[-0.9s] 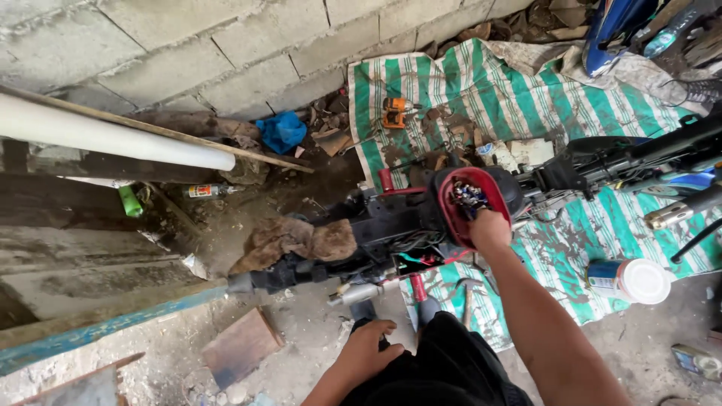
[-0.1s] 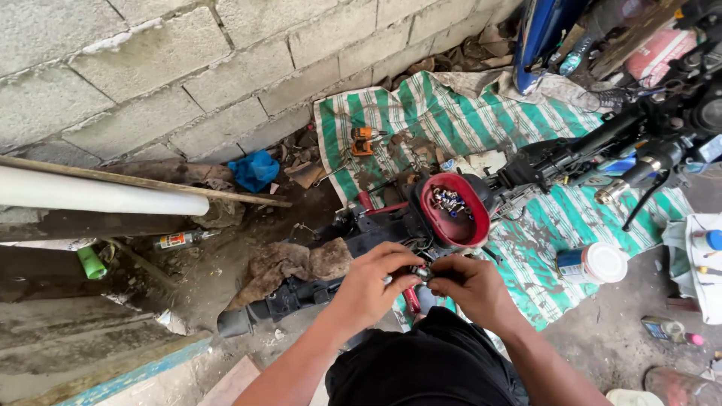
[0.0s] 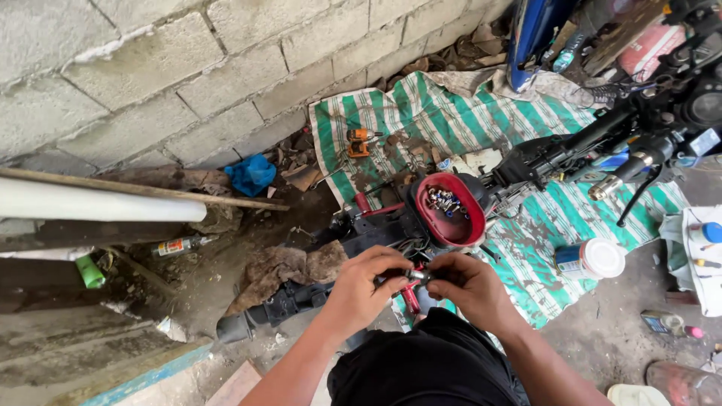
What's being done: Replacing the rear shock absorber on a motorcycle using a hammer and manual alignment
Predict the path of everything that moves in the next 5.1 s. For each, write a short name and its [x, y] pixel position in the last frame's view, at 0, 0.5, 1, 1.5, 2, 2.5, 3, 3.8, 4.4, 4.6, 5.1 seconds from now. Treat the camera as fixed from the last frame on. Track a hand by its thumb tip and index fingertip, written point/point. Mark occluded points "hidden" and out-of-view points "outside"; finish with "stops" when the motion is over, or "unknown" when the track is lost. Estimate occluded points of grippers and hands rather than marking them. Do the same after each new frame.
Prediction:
steel bolt: [419, 275] [441, 276] [455, 275] [468, 276] [471, 278] [464, 285] [455, 279] [462, 278] [455, 277] stops
small metal nut: hidden [425, 275] [439, 274] [451, 277] [458, 283] [451, 289] [439, 280] hidden hidden hidden hidden
left hand: [406, 280]/[413, 267] [422, 272]/[422, 276] [445, 283]/[439, 254] [458, 281]/[467, 255] [466, 290]/[472, 265] [478, 302]/[460, 259] [468, 296]/[446, 247] [454, 284]/[456, 272] [455, 293]/[458, 261] [450, 283]/[448, 271] [452, 282]/[453, 269]
right hand: [430, 285]/[429, 270] [451, 287]/[457, 275] [467, 285]/[471, 276] [474, 286]/[480, 276] [480, 283]/[479, 273] [477, 288]/[478, 277] [472, 284]/[475, 274] [472, 286]/[475, 275] [465, 287]/[467, 277] stops

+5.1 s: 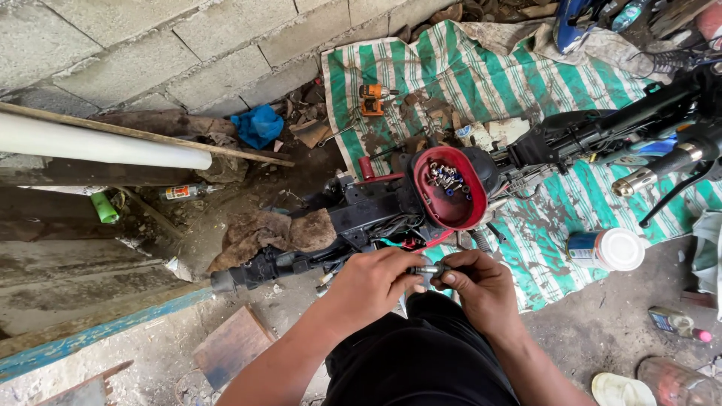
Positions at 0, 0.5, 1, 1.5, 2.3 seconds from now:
steel bolt: [429, 270] [433, 274] [429, 292] [403, 312] [344, 318]
silver rear shock absorber: [327, 285] [327, 285] [327, 285] [327, 285] [363, 281]
left hand: [421, 277]/[425, 262] [395, 261]/[406, 255] [416, 277]/[418, 292] [395, 309]/[391, 328] [336, 326]/[340, 326]
right hand: [444, 275]/[448, 266] [450, 282]/[454, 270] [437, 296]/[436, 288] [398, 317]/[388, 306] [396, 272]/[373, 279]

